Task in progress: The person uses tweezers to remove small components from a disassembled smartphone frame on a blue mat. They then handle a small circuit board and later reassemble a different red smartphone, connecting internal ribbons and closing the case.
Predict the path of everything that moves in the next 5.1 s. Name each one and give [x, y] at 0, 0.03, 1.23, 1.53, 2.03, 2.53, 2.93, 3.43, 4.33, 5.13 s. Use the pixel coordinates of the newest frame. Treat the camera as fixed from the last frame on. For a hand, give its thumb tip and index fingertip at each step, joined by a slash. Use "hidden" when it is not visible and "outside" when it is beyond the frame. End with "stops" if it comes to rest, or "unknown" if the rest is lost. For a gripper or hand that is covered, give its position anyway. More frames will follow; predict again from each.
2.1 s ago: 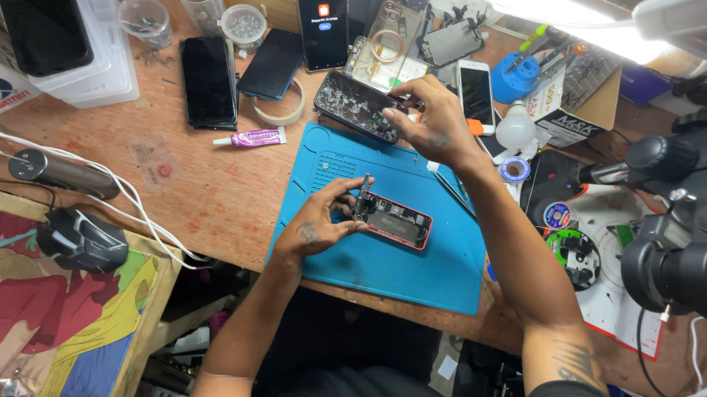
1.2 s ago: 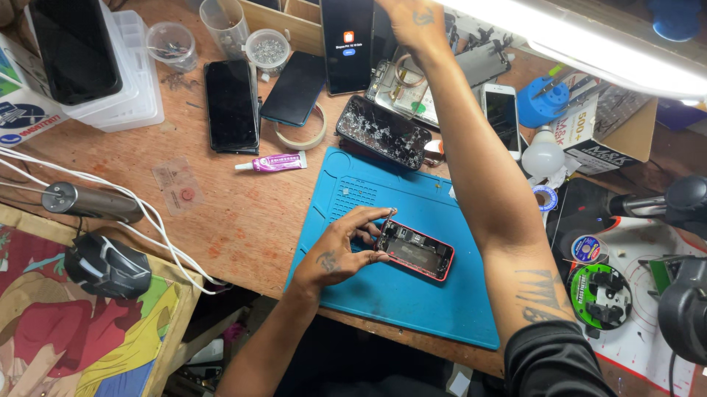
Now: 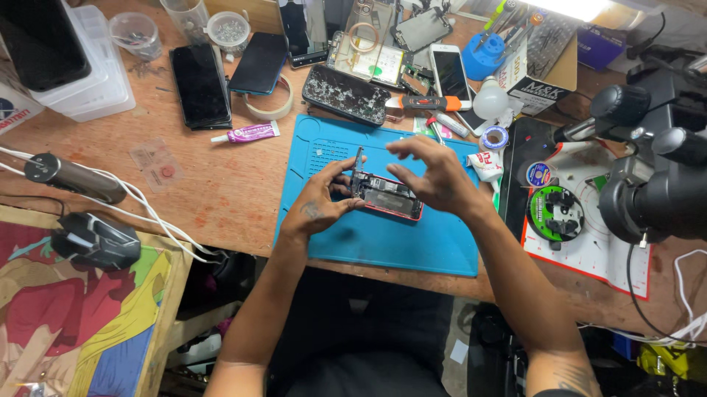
opened red smartphone with lifted screen: [387, 196] [387, 197] [377, 197] [375, 196] [372, 195] stops
right hand: [391, 170]/[391, 149] [395, 177]/[394, 157] [384, 198]/[376, 182] [382, 200]/[373, 183] [380, 198]/[372, 180] stops

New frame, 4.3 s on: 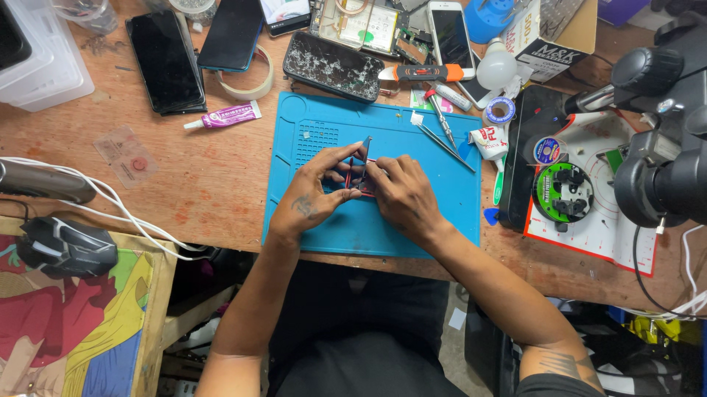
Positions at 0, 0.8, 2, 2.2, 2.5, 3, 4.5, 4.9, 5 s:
opened red smartphone with lifted screen: [363, 179] [363, 180] [388, 181] [387, 180] [389, 180] [390, 180] [366, 178] [369, 177] [379, 180]
small silver metal cover plate: [416, 118] [416, 118] [416, 118] [413, 118] [412, 118] [401, 140] [365, 168] [372, 167] [375, 167]
left hand: [363, 199]/[363, 143] [363, 199]/[363, 144] [365, 200]/[363, 152] [364, 197]/[361, 150] [365, 198]/[364, 152] [365, 201]/[363, 151] [359, 165]/[356, 152] [363, 172]/[359, 153] [362, 175]/[359, 154]
right hand: [376, 184]/[370, 163] [373, 183]/[368, 167] [414, 131]/[417, 119] [415, 123]/[425, 115] [412, 125]/[425, 121] [403, 147]/[407, 139] [383, 187]/[370, 174] [380, 190]/[369, 175] [394, 179]/[383, 165]

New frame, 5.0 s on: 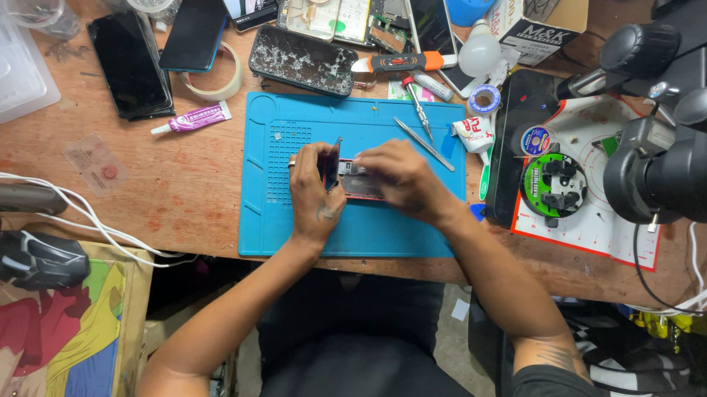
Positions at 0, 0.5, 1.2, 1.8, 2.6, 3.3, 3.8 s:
opened red smartphone with lifted screen: [356, 180] [367, 178] [344, 179] [341, 178] [344, 179] [363, 180] [362, 179]
precision screwdriver with red cap: [418, 105] [418, 105] [418, 105] [418, 105] [418, 105] [410, 96] [425, 81]
left hand: [338, 175]/[333, 153] [338, 180]/[331, 155] [331, 163]/[315, 152] [331, 163]/[320, 159] [334, 163]/[323, 157] stops
right hand: [372, 178]/[358, 164] [393, 157]/[393, 144] [358, 189]/[341, 174] [355, 190]/[340, 176] [354, 188]/[343, 174] [417, 108]/[426, 93] [424, 91]/[432, 87]

